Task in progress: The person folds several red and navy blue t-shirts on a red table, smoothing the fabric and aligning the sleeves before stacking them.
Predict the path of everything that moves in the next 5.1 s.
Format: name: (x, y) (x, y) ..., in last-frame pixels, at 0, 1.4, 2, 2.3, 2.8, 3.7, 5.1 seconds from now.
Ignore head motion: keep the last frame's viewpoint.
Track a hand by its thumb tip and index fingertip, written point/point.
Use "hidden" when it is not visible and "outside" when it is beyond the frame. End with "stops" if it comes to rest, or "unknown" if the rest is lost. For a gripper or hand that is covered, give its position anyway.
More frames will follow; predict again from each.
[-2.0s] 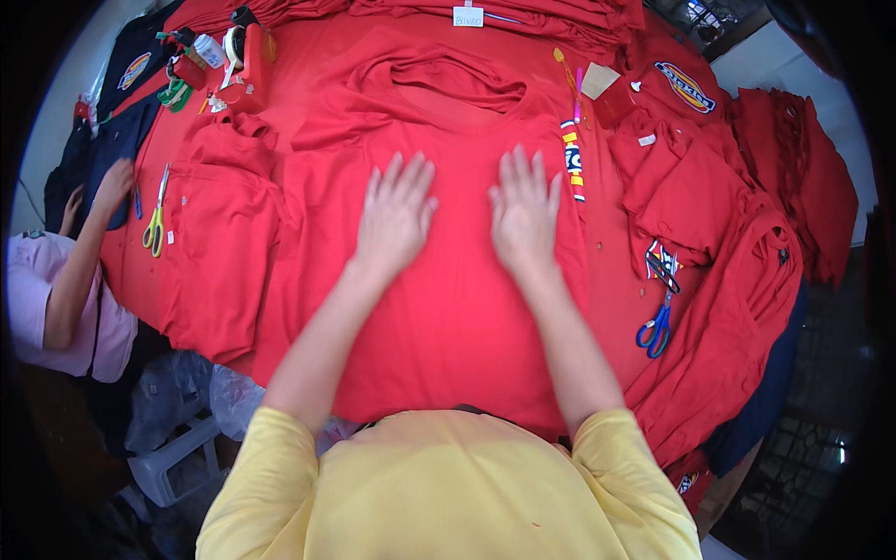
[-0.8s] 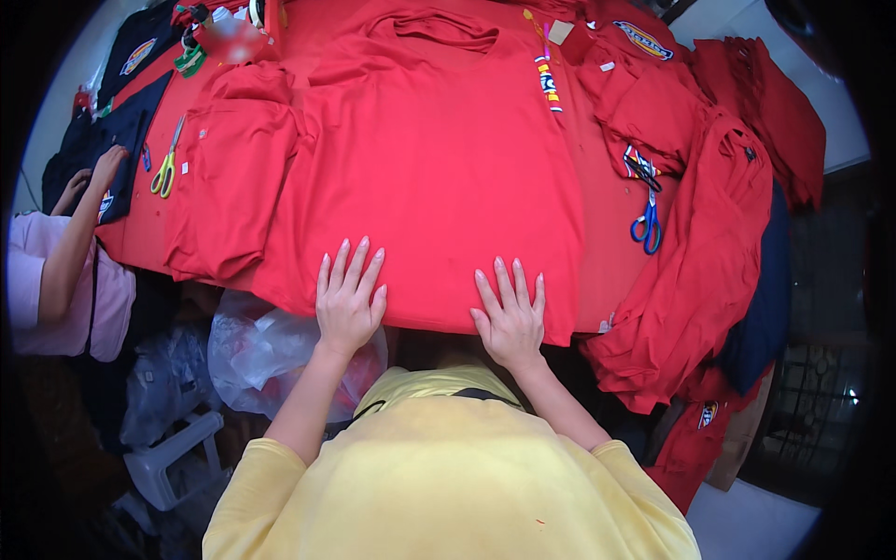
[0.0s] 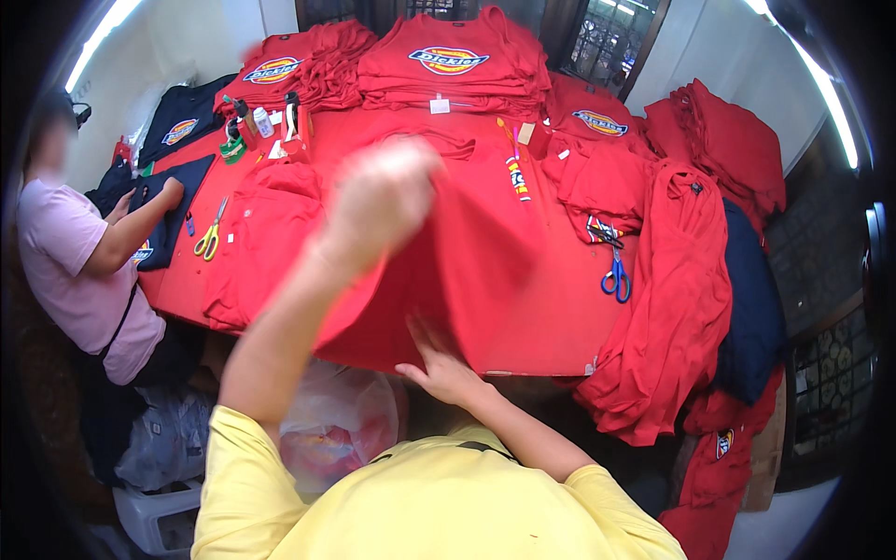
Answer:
red Dickies t-shirt: (413, 259) (418, 211) (422, 257) (428, 251) (440, 257) (458, 265) (414, 240)
left hand: (404, 176)/(417, 166) (223, 323)/(233, 308) (294, 361)/(291, 356) (292, 360)/(283, 350) (500, 270)/(510, 260) (532, 254)/(535, 242) (313, 280)/(299, 266)
right hand: (403, 369)/(416, 325) (654, 288)/(655, 278) (561, 351)/(571, 351) (556, 351)/(569, 357) (551, 384)/(561, 386) (552, 403)/(554, 407) (518, 228)/(525, 215)

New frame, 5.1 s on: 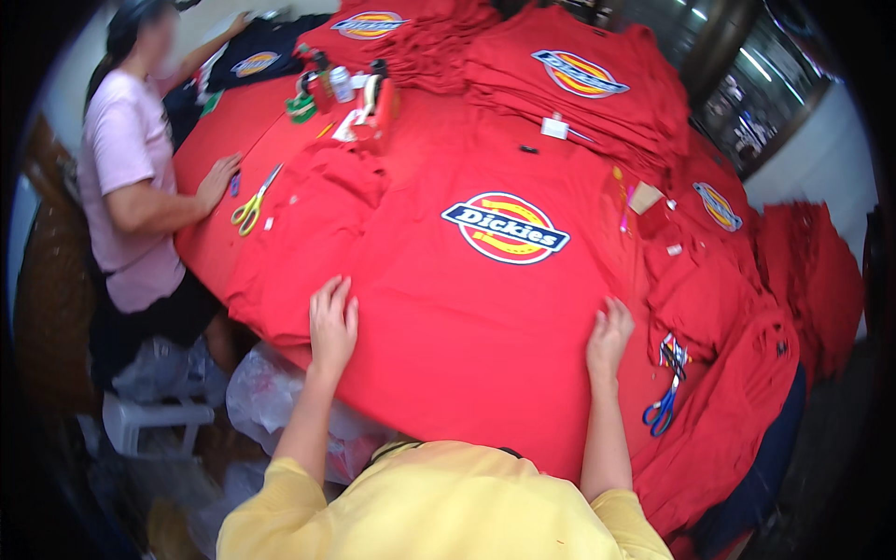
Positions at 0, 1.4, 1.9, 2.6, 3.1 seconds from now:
red Dickies t-shirt: (483, 294) (488, 323) (494, 350) (491, 344) (490, 338)
left hand: (358, 302)/(346, 281) (345, 351)/(341, 329) (347, 369)/(333, 364) (386, 246)/(376, 250) (391, 198)/(387, 202)
right hand: (599, 314)/(612, 301) (621, 432)/(622, 427) (610, 443)/(617, 440) (617, 330)/(623, 310) (620, 290)/(632, 269)

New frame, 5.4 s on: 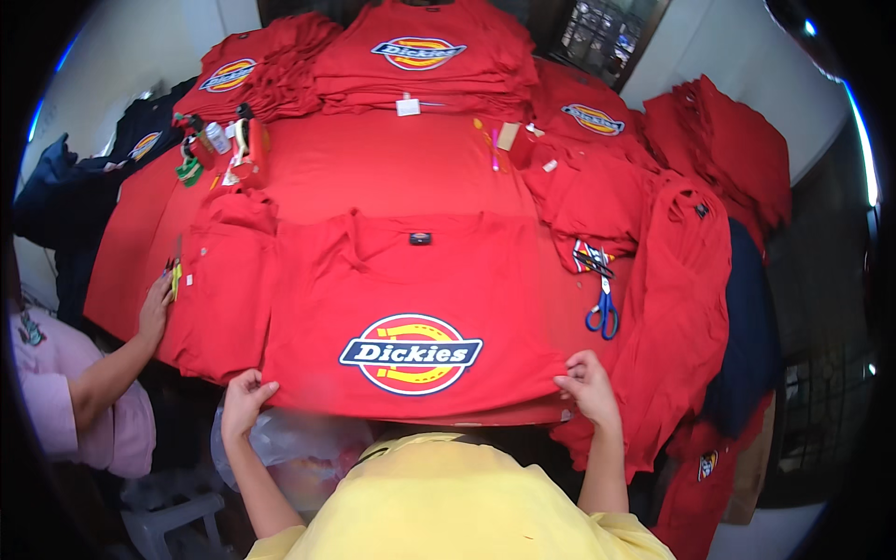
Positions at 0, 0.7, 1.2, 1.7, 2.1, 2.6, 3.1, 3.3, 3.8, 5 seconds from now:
red Dickies t-shirt: (413, 322) (512, 298) (608, 16) (586, 113) stops
red Dickies tank top: (672, 322) (672, 322) (672, 322) (672, 322) (675, 287) (605, 310) (316, 429) (370, 447) (412, 426) (436, 321)
left hand: (270, 387)/(266, 385) (254, 141)/(264, 143) outside (539, 90)/(534, 77) (476, 324)/(476, 315) (483, 339)/(536, 342) (236, 400)/(237, 369) (413, 478)/(408, 461) (283, 436)/(309, 419) (275, 242)/(289, 221)
right hand: (559, 378)/(570, 369) (727, 226)/(720, 223) (729, 87)/(722, 79) (690, 133)/(685, 133) (709, 235)/(719, 229) (530, 417)/(520, 408) (401, 475)/(391, 443) (417, 494)/(401, 426) (553, 419)/(537, 404) (628, 241)/(591, 224)

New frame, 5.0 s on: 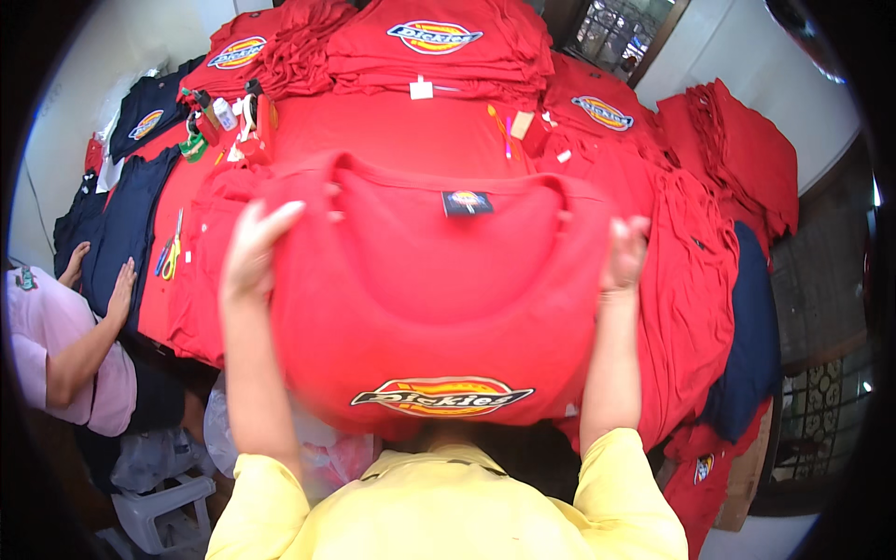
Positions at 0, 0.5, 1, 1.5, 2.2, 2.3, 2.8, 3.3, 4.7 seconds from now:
red Dickies tank top: (441, 308) (423, 317) (424, 322) (425, 320) (428, 325) (429, 326) (444, 324) (442, 320) (425, 323)
left hand: (274, 219)/(290, 198) (324, 205)/(319, 203) (366, 194)/(345, 190) (359, 195)/(346, 194) (312, 352)/(297, 355) (314, 377)/(299, 379) (400, 396)/(389, 385) (343, 344)/(343, 343) (468, 352)/(467, 336)
right hand: (639, 235)/(601, 216) (538, 215)/(528, 216) (508, 191)/(515, 191) (495, 200)/(503, 198) (348, 214)/(339, 206) (329, 211)/(324, 206) (448, 224)/(440, 220) (378, 357)/(379, 352) (516, 349)/(506, 342)

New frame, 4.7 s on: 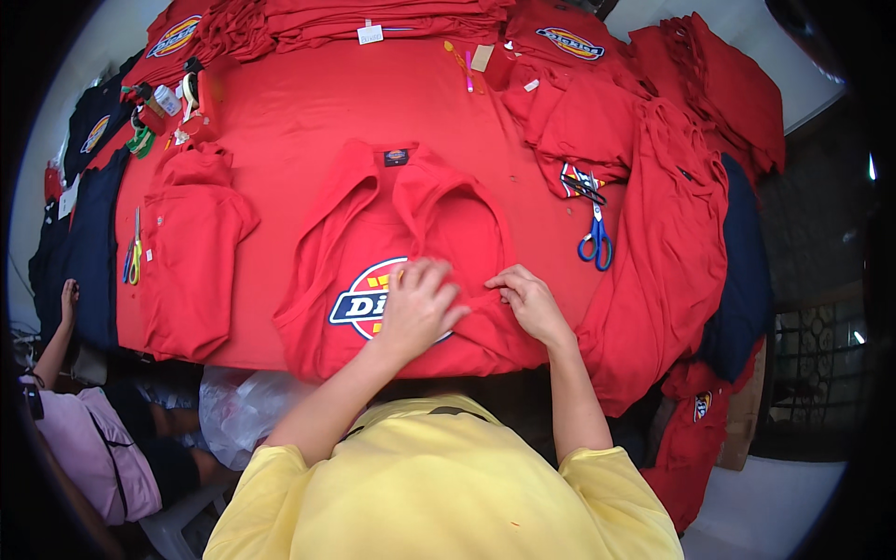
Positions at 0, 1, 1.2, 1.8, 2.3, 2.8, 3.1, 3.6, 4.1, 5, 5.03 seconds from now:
red Dickies tank top: (406, 273) (394, 263) (405, 258) (402, 252) (396, 255) (388, 269) (391, 267) (382, 270) (369, 207) (377, 220) (378, 219)
left hand: (453, 301)/(450, 283) (369, 212)/(357, 206) (319, 134)/(339, 137) (289, 137)/(313, 143) (363, 201)/(380, 210) (407, 316)/(416, 254) (254, 213)/(288, 202) (251, 310)/(242, 316) (300, 277)/(273, 233) (273, 353)/(268, 338) (268, 353)/(264, 338)
right hand: (504, 293)/(493, 286) (455, 237)/(461, 230) (482, 121)/(451, 132) (503, 128)/(473, 140) (426, 214)/(422, 221) (419, 325)/(396, 257) (491, 181)/(479, 188) (546, 262)/(548, 246) (496, 227)/(501, 195) (548, 306)/(545, 295) (554, 305)/(550, 294)

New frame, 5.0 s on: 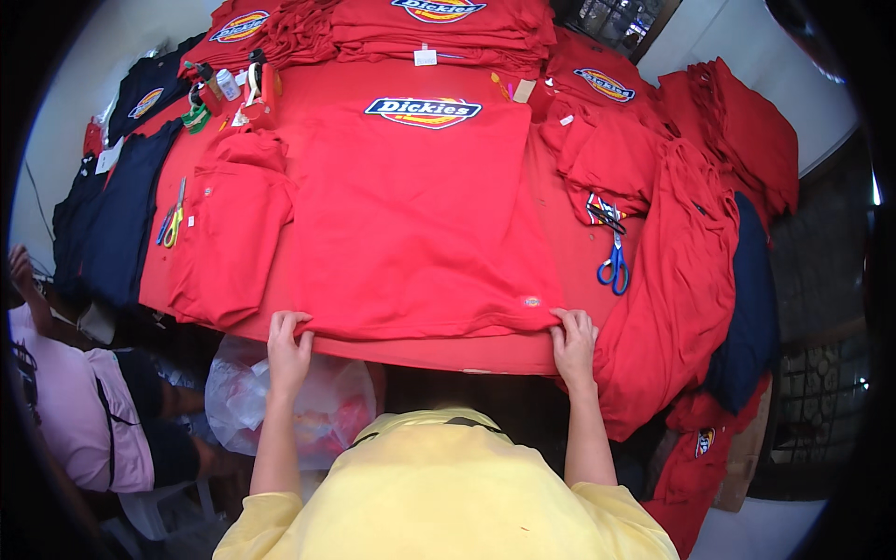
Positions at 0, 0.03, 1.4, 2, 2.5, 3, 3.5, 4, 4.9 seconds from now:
red Dickies tank top: (420, 224) (422, 223) (391, 224) (413, 218) (414, 228) (419, 223) (430, 208) (420, 222) (371, 183)
left hand: (300, 334)/(298, 318) (296, 333)/(295, 317) (184, 91)/(196, 86) (217, 301)/(230, 298) (376, 292)/(373, 262) (400, 248)/(396, 216) (420, 170)/(426, 148) (343, 238)/(332, 207) (448, 352)/(457, 275)
right hand: (567, 324)/(564, 314) (571, 324)/(569, 314) (651, 204)/(656, 206) (589, 335)/(594, 328) (473, 281)/(481, 247) (475, 248)/(475, 222) (448, 172)/(444, 151) (444, 131)/(432, 119) (491, 14)/(483, 10)

